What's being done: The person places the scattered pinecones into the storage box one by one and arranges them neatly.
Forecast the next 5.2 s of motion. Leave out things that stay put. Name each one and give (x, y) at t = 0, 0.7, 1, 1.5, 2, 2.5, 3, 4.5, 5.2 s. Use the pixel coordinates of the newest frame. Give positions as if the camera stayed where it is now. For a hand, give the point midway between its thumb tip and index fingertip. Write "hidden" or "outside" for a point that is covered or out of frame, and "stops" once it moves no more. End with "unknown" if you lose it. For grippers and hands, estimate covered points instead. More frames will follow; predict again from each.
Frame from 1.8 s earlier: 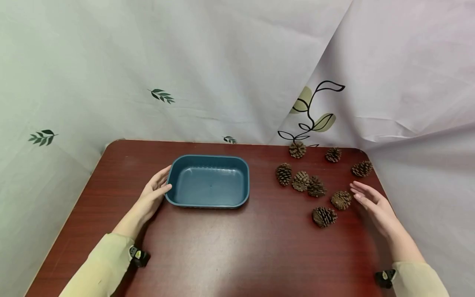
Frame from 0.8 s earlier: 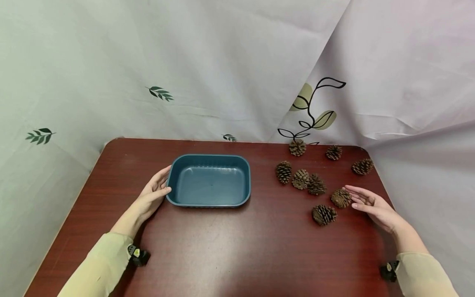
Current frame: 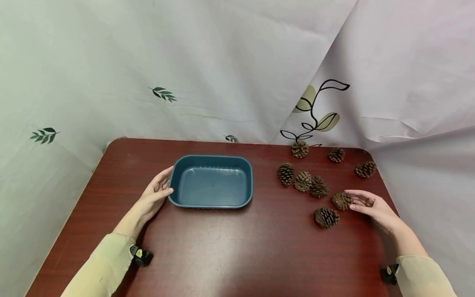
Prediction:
brown pinecone: (341, 201) (343, 198) (346, 192) (335, 182) (314, 178) (288, 177) (266, 177) (203, 187) (190, 192)
right hand: (347, 200) (350, 197) (354, 191) (341, 180) (319, 175) (291, 173) (269, 173) (201, 183) (183, 190)

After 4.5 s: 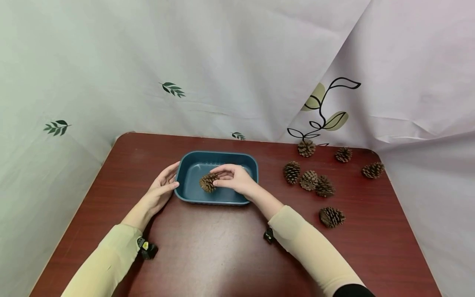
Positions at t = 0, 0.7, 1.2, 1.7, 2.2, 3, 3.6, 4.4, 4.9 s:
brown pinecone: (209, 183) (197, 188) (195, 189) stops
right hand: (207, 179) (190, 186) (186, 191) (184, 192) (187, 187) (224, 183) (271, 190) (325, 204) (343, 211)

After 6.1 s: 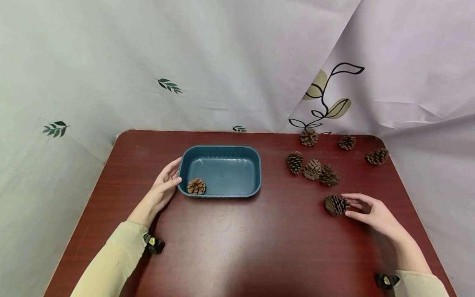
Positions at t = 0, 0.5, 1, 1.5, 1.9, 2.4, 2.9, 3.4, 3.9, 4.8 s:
brown pinecone: (336, 205) (334, 205) (332, 203) (326, 195) (316, 188) (303, 178) (284, 174) (263, 172) (243, 174) (223, 180)
right hand: (344, 206) (343, 205) (341, 203) (334, 194) (323, 187) (309, 178) (290, 173) (267, 170) (245, 172) (220, 178)

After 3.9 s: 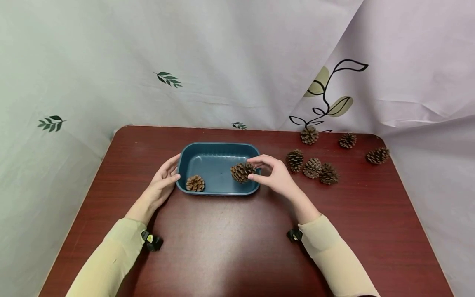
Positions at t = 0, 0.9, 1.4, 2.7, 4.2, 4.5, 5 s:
brown pinecone: (243, 172) (222, 178) (217, 182) hidden (211, 183) stops
right hand: (245, 170) (220, 176) (212, 182) unknown

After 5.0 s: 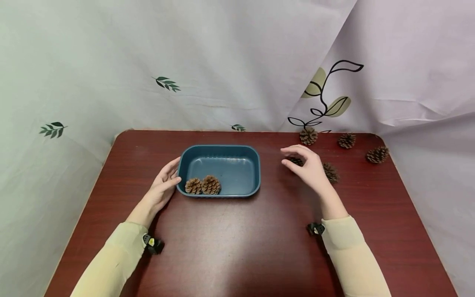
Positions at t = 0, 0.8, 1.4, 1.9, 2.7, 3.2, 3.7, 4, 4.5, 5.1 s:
brown pinecone: (330, 173) (330, 173) (330, 173) (330, 173) (327, 174) (330, 173) (332, 167) (327, 165) (318, 160) (299, 157)
right hand: (280, 156) (318, 153) (331, 159) (331, 164) (327, 168) (331, 167) (333, 162) (329, 159) (319, 155) (299, 153)

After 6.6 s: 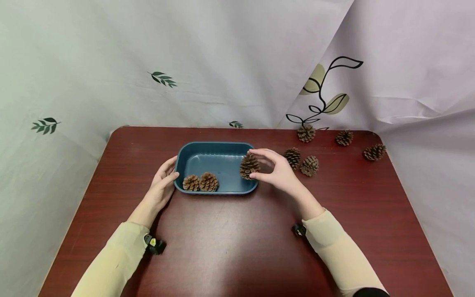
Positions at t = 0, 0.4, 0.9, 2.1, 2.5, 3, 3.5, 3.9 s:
brown pinecone: (249, 167) (240, 171) (233, 174) (226, 178) stops
right hand: (247, 164) (236, 168) (227, 172) (218, 178) stops

